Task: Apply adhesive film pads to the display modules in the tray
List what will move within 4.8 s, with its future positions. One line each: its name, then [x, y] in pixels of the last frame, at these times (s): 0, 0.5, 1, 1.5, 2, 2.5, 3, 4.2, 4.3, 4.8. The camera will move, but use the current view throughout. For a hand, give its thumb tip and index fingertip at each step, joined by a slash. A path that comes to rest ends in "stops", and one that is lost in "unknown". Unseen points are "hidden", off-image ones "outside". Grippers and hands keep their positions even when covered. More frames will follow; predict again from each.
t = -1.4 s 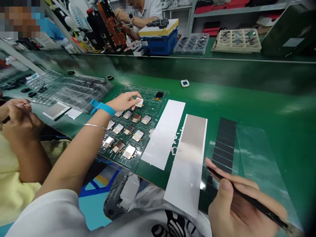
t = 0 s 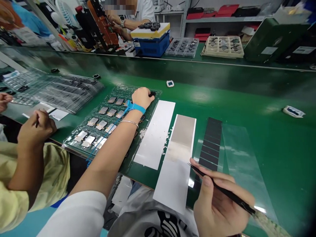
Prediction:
black tweezers with wrapped grip: [235, 197] [227, 171] [191, 177] [179, 177] [184, 164] [186, 144] [188, 146] [215, 161] [215, 163] [207, 162]
small display module: [153, 94] [165, 140] [164, 158] [163, 156] [163, 156] [163, 157] [161, 152] [170, 181] [173, 183] [176, 186]
left hand: [153, 97]/[151, 96] [162, 128]/[157, 138] [169, 157]/[169, 159] [168, 154]/[171, 155] [169, 157]/[172, 158] [166, 155]/[167, 156] [165, 153]/[164, 153] [171, 181]/[177, 180] [171, 185]/[177, 187] [172, 186]/[177, 189]
right hand: [201, 176]/[214, 181] [200, 168]/[195, 160] [168, 170]/[175, 169] [182, 157]/[173, 150] [178, 149]/[175, 149] [172, 143]/[170, 143] [166, 152]/[168, 156] [202, 154]/[194, 160] [194, 159]/[191, 161] [191, 158]/[191, 160]

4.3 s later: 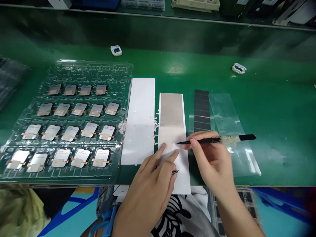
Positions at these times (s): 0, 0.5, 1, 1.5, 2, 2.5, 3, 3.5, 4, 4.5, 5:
black tweezers with wrapped grip: [216, 140] [206, 141] [235, 158] [231, 158] [230, 158] [258, 171] [242, 161] [242, 160] [287, 178] [278, 179] [268, 175]
small display module: [174, 172] [178, 173] [167, 147] [172, 150] [171, 149] [196, 166] [189, 159] [188, 159] [189, 157] [181, 151] [185, 147]
left hand: [173, 175]/[179, 174] [174, 174]/[179, 175] [168, 145]/[170, 145] [168, 145]/[174, 144] [170, 145]/[171, 145] [198, 168]/[200, 164] [194, 162]/[195, 160] [194, 163]/[195, 161] [192, 161]/[200, 151] [186, 151]/[195, 140] [188, 153]/[194, 126]
right hand: [192, 142]/[189, 144] [188, 141]/[189, 143] [212, 150]/[223, 152] [205, 151]/[216, 152] [206, 152]/[217, 152] [225, 165]/[229, 164] [212, 160]/[215, 157] [212, 157]/[214, 156] [242, 165]/[263, 169] [220, 163]/[249, 167] [213, 160]/[238, 163]

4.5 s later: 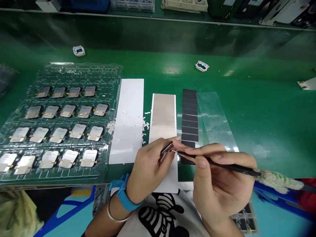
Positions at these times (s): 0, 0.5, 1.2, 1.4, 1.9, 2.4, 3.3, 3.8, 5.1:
black tweezers with wrapped grip: [242, 170] [235, 166] [229, 166] [228, 165] [227, 165] [225, 167] [223, 170] [228, 154] [189, 147]
small display module: [167, 148] [170, 145] [169, 143] [169, 143] [169, 143] [169, 143] [166, 145] [152, 167] [70, 103]
clear plastic tray of display modules: [58, 122] [58, 122] [58, 122] [58, 122] [58, 122] [58, 122] [58, 122] [58, 122] [89, 119]
left hand: [171, 148]/[180, 138] [172, 150]/[177, 124] [170, 149]/[176, 124] [170, 149]/[174, 123] [170, 148]/[174, 124] [170, 149]/[173, 123] [168, 148]/[175, 124] [149, 167]/[158, 155] [42, 173]/[56, 176]
right hand: [198, 158]/[217, 160] [193, 155]/[210, 157] [189, 154]/[205, 156] [189, 153]/[205, 155] [190, 152]/[204, 154] [187, 155]/[202, 156] [182, 157]/[199, 159] [192, 144]/[193, 139] [178, 149]/[172, 138]

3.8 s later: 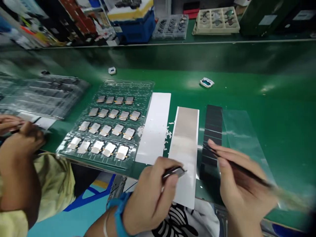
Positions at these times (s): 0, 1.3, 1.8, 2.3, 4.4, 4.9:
black tweezers with wrapped grip: [257, 178] [210, 164] [219, 169] [230, 175] [306, 213] outside
small display module: [174, 172] outside stops
clear plastic tray of display modules: [110, 122] [115, 125] [109, 137] [92, 152] outside outside
left hand: [172, 172]/[180, 162] [90, 156]/[97, 161] [88, 164]/[93, 162] [91, 181]/[84, 170] unknown
right hand: [214, 161]/[216, 155] [198, 163]/[192, 151] unknown

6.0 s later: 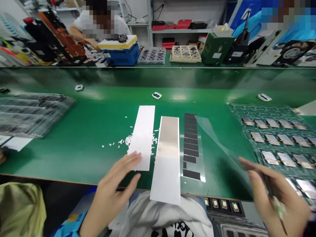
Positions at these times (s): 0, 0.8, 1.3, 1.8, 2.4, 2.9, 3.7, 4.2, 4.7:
black tweezers with wrapped grip: [272, 197] [310, 179] outside outside [191, 179] [224, 161] [200, 119] [167, 119] [170, 107]
white backing sheet: [143, 136] [143, 136] [143, 136] [143, 136] [143, 136] [143, 136] [143, 136] [132, 134] [126, 133]
white sheet of beige adhesive pads: [167, 157] [174, 143] [189, 143] [228, 152] [226, 135] stops
clear sheet of black adhesive pads: [191, 146] [191, 146] [200, 132] [212, 150] stops
transparent release film: [225, 148] [230, 126] [276, 149] [300, 131] [114, 170] [104, 169] [183, 117] [160, 125] [163, 113]
left hand: [138, 175]/[146, 161] [161, 161]/[169, 156] [195, 175]/[204, 169] [250, 193]/[250, 181] [110, 182]/[112, 161] [108, 179]/[107, 163] [131, 125]/[137, 110] [127, 120]/[133, 115] [120, 120]/[125, 114]
right hand: [246, 172]/[244, 163] [304, 145]/[268, 140] outside/[295, 152] outside [181, 183]/[174, 165] [208, 159]/[203, 145] [187, 122]/[182, 118] [172, 121]/[161, 121] [172, 113]/[161, 112]

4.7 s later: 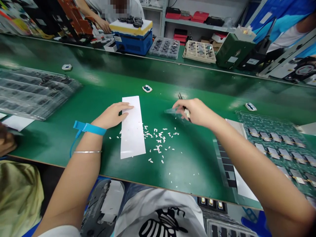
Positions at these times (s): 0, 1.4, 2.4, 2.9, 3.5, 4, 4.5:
black tweezers with wrapped grip: [185, 108] [173, 112] [176, 109] [178, 113] [180, 114] stops
white backing sheet: [132, 126] [133, 126] [131, 122] [130, 122] [127, 120] [116, 123] [116, 121]
transparent release film: [174, 113] [170, 122] [171, 122] [173, 124] [174, 125] stops
left hand: [129, 113]/[133, 107] [132, 113]/[133, 107] [131, 112]/[127, 98] [131, 111]/[128, 95] [129, 110]/[125, 94] [122, 106]/[122, 103] [109, 101]/[117, 106]
right hand: [185, 114]/[173, 112] [169, 119]/[164, 117] [167, 119]/[166, 114] [168, 122]/[168, 117] [170, 123]/[169, 118] stops

